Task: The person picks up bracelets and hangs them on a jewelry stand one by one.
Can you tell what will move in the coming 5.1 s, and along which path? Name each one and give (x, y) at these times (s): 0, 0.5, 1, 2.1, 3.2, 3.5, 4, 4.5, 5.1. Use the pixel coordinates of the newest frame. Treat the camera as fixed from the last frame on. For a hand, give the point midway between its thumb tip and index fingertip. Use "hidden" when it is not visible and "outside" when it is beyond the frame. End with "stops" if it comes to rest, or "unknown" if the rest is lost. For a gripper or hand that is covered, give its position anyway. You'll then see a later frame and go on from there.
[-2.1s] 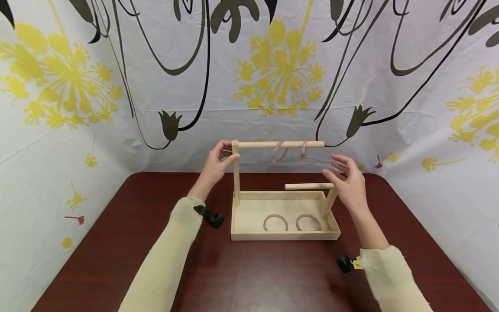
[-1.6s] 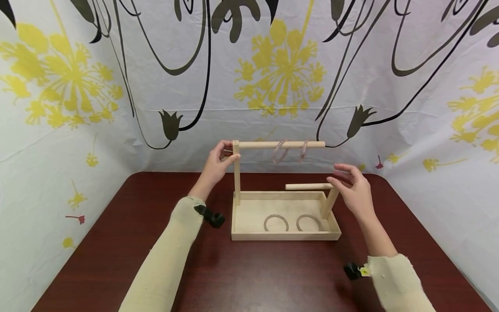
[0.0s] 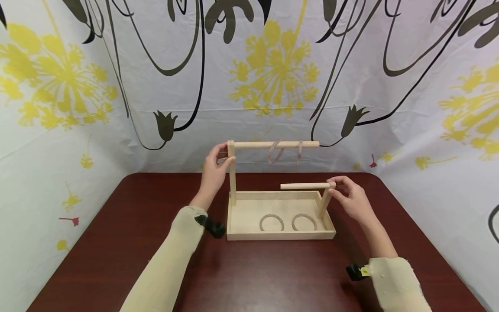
left hand: (237, 150) (236, 157) (235, 166) (246, 183) (254, 193) (256, 196) (262, 202) (270, 213) (273, 221)

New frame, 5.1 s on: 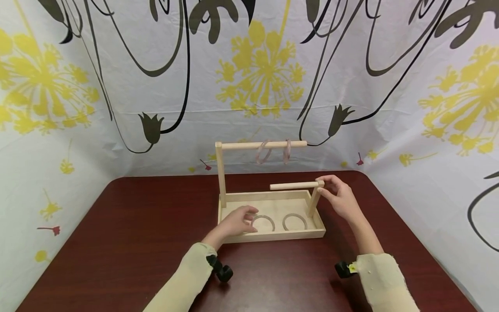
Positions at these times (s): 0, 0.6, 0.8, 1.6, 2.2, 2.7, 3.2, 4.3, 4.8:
translucent pale pink bangle: (264, 224) (264, 225) (263, 224) (259, 206) (255, 191) (257, 187) (264, 187) (284, 186) (290, 188)
left hand: (263, 221) (265, 224) (265, 223) (259, 206) (253, 194) (254, 191) (260, 190) (279, 191) (287, 193)

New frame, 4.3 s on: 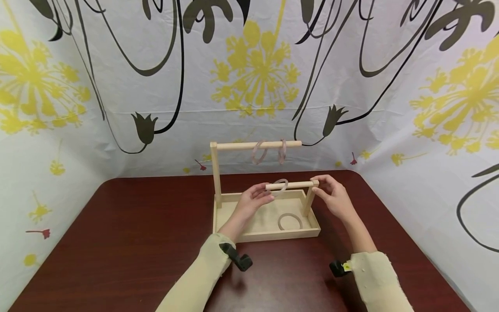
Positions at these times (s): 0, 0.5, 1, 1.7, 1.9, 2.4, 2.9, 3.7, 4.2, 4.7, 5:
translucent pale pink bangle: (279, 186) (285, 188) (287, 191) (293, 191) stops
left hand: (275, 191) (282, 193) (284, 194) (283, 196) (284, 197) (282, 198) (282, 199) (289, 212) (291, 221) (290, 222) (285, 221)

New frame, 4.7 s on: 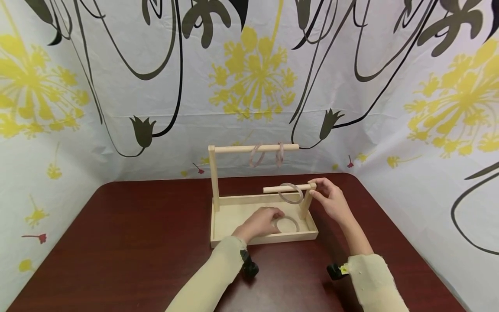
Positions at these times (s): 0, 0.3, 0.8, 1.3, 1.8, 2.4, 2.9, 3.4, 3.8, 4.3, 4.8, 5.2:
translucent pale pink bangle: (286, 225) (280, 225) (269, 219) (262, 211) (257, 205) (253, 199) (251, 194) (251, 191) (254, 189) (259, 189) (263, 191) (265, 192)
left hand: (287, 225) (283, 224) (271, 217) (263, 210) (256, 204) (252, 200) (249, 196) (250, 193) (253, 191) (257, 192) (261, 193) (264, 195)

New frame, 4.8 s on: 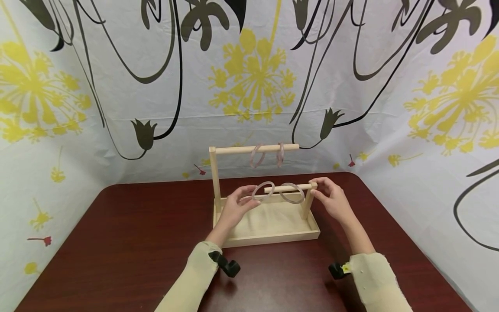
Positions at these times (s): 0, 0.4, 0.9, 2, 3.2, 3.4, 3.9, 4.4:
translucent pale pink bangle: (264, 192) (266, 192) (268, 192) (275, 195) stops
left hand: (262, 194) (265, 195) (269, 196) (269, 196) (250, 190) (247, 189) (233, 182) (217, 175)

